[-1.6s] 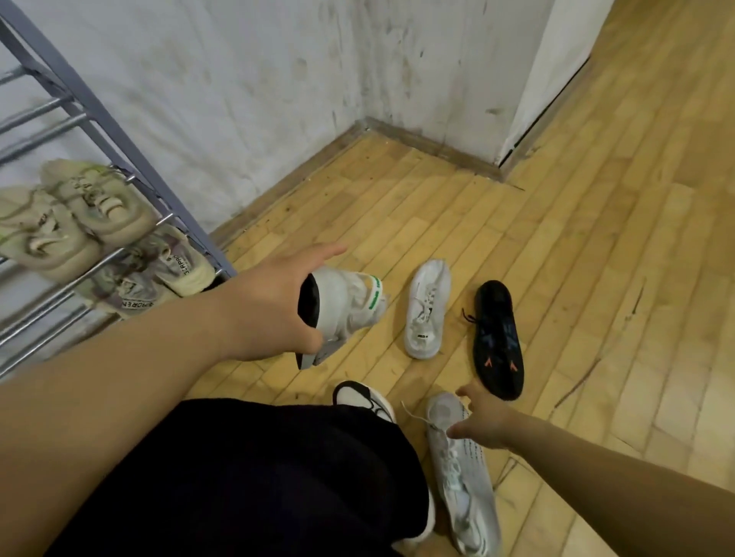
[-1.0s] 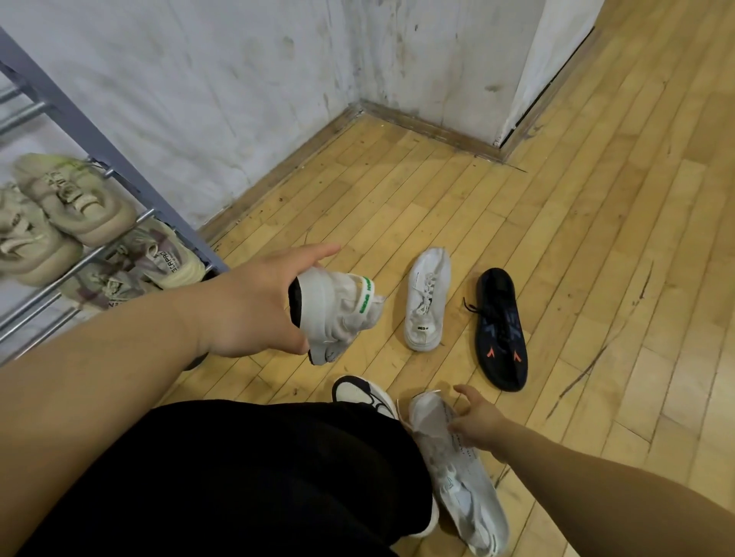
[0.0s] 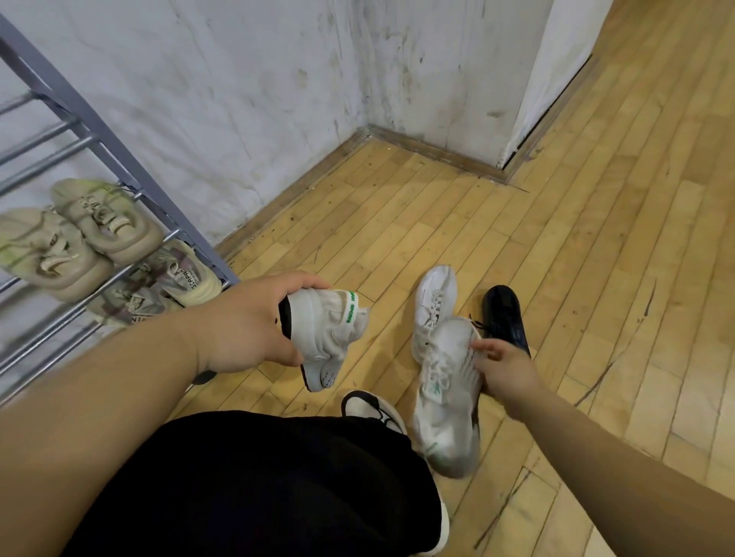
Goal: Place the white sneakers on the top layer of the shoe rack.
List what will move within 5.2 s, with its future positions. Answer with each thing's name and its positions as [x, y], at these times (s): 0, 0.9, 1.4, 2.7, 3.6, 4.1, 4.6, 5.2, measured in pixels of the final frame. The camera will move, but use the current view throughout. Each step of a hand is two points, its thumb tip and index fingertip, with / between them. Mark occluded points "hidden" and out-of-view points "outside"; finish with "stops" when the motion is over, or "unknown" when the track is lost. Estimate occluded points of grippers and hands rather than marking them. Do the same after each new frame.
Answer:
white sneaker with green heel stripe: [324, 331] hidden hidden outside outside outside outside outside
white sneaker with green heel stripe: [449, 396] outside outside outside outside outside outside outside
right hand: [478, 358]/[470, 350] [50, 126]/[51, 102] outside outside outside outside outside outside

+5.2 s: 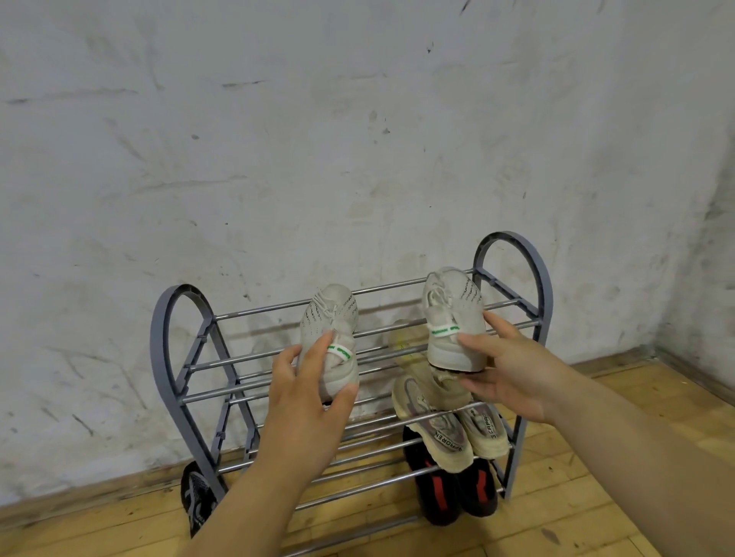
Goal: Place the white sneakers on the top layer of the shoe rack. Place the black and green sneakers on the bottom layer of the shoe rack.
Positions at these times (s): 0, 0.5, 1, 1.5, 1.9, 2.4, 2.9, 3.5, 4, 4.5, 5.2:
white sneaker with green heel stripe: [331, 338] [330, 337] [329, 337] [330, 337] [351, 332] [416, 311] [438, 301] stops
white sneaker with green heel stripe: [455, 319] [473, 295] [487, 294] [489, 295] [490, 294] [489, 293] [492, 294] stops
left hand: [349, 382]/[327, 332] [350, 379]/[329, 334] [350, 380]/[331, 336] [355, 379]/[327, 331] [381, 364]/[342, 320] [456, 339]/[415, 297] [463, 334]/[438, 288] [465, 352]/[435, 303] [400, 497]/[393, 447] outside outside
right hand: [454, 341]/[470, 309] [500, 311]/[511, 292] [529, 296]/[546, 297] [515, 316]/[541, 299] [510, 318]/[536, 294] [515, 321]/[533, 296] [516, 322]/[533, 295] [505, 337]/[527, 294] [469, 503]/[465, 421] outside outside

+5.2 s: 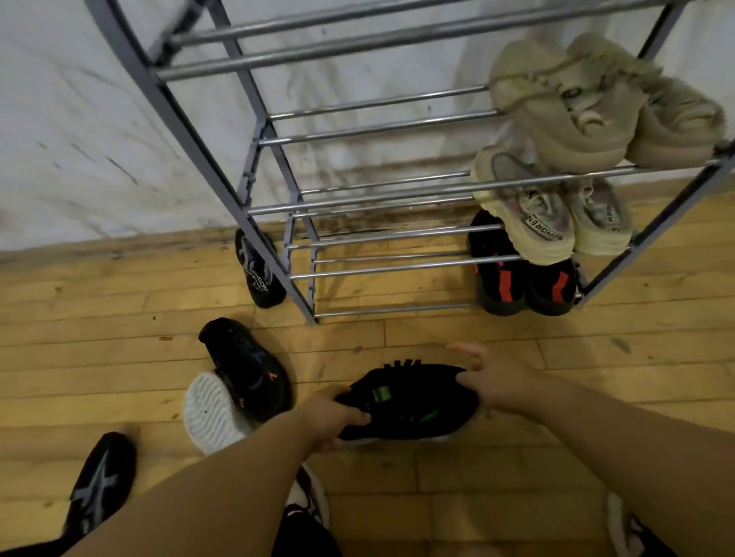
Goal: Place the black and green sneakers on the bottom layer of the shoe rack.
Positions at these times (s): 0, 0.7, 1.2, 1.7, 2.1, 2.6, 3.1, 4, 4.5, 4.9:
black and green sneaker: [408, 402] hidden hidden outside hidden hidden hidden hidden hidden outside
left hand: [368, 428]/[355, 398] [165, 372]/[167, 278] [87, 425]/[93, 326] [130, 374]/[129, 280] [417, 260]/[381, 69] outside outside unknown
right hand: [458, 377]/[446, 348] [463, 262]/[425, 216] [348, 309]/[300, 271] [342, 244]/[308, 218] outside outside outside [505, 186]/[415, 79] outside outside

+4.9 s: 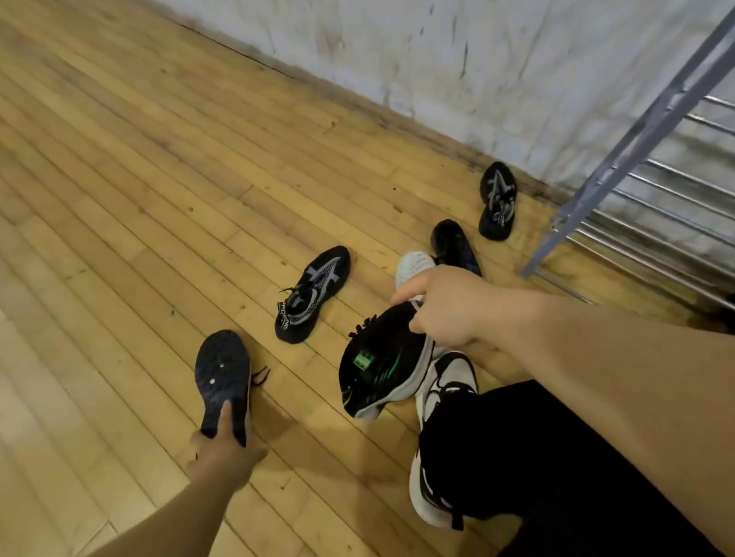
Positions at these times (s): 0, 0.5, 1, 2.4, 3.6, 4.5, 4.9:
black and green sneaker: [386, 359] [389, 321] outside outside outside outside outside
black and green sneaker: [224, 388] [274, 361] [568, 160] outside outside outside outside
left hand: [268, 443]/[218, 403] [270, 377]/[258, 339] [483, 219]/[520, 145] outside outside outside outside
right hand: [420, 314]/[389, 296] [430, 272]/[397, 253] outside outside outside outside outside

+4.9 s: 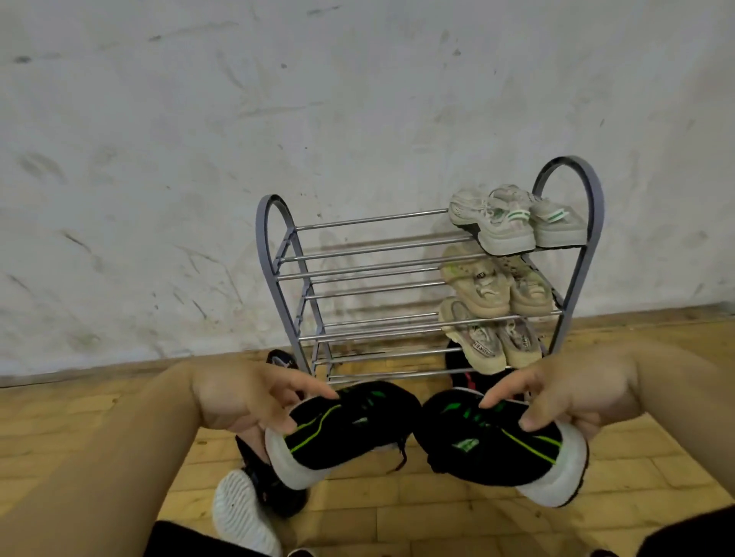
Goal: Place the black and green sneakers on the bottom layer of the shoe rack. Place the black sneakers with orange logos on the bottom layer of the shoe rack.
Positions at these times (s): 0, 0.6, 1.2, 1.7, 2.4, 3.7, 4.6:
black and green sneaker: [500, 444] [409, 420] [379, 376] [376, 376] [363, 378] stops
black and green sneaker: [342, 433] [331, 440] [347, 382] [337, 384] stops
black sneaker with orange logos: [273, 480] [273, 480] [273, 480] [273, 480] [273, 480] [333, 500] [325, 409]
white sneaker with ribbed white sole: [245, 513] [245, 513] [245, 513] [245, 513] [245, 513] [232, 508] [202, 494]
left hand: [294, 448]/[340, 398] [307, 477]/[322, 437] [346, 424]/[339, 393] [326, 463]/[309, 433] [287, 511]/[296, 467] [244, 531]/[215, 501] [275, 402]/[269, 371]
right hand: [524, 429]/[487, 407] [430, 446]/[424, 413] [394, 397]/[393, 375] [385, 422]/[392, 398] [339, 474]/[337, 450] [300, 500]/[292, 464] [326, 419]/[288, 393]

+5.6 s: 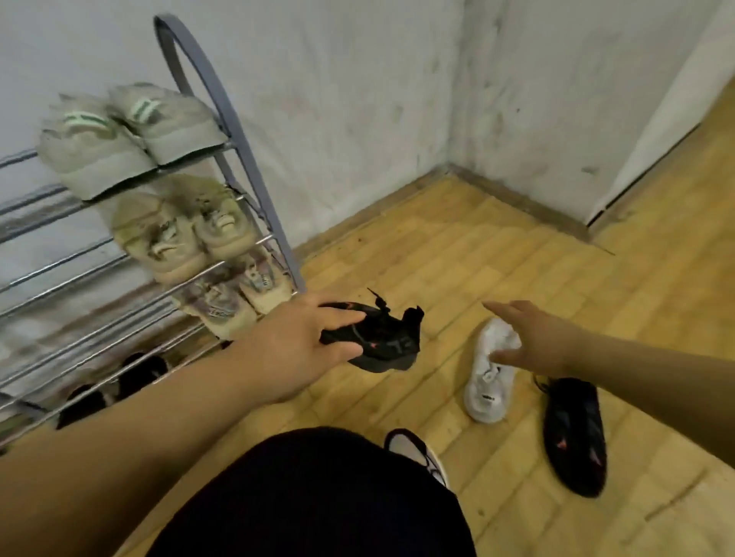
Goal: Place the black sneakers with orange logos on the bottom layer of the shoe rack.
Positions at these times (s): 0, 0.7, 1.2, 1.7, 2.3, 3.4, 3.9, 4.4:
black sneaker with orange logos: [373, 336] [413, 319] [78, 361] outside outside outside outside outside
black sneaker with orange logos: [573, 434] [572, 373] [357, 287] outside outside hidden hidden hidden
left hand: [360, 341]/[370, 307] [393, 329]/[407, 300] [30, 403]/[12, 311] outside outside outside outside outside
right hand: [488, 355]/[484, 299] [545, 410]/[584, 368] [422, 275]/[386, 195] outside outside outside outside outside

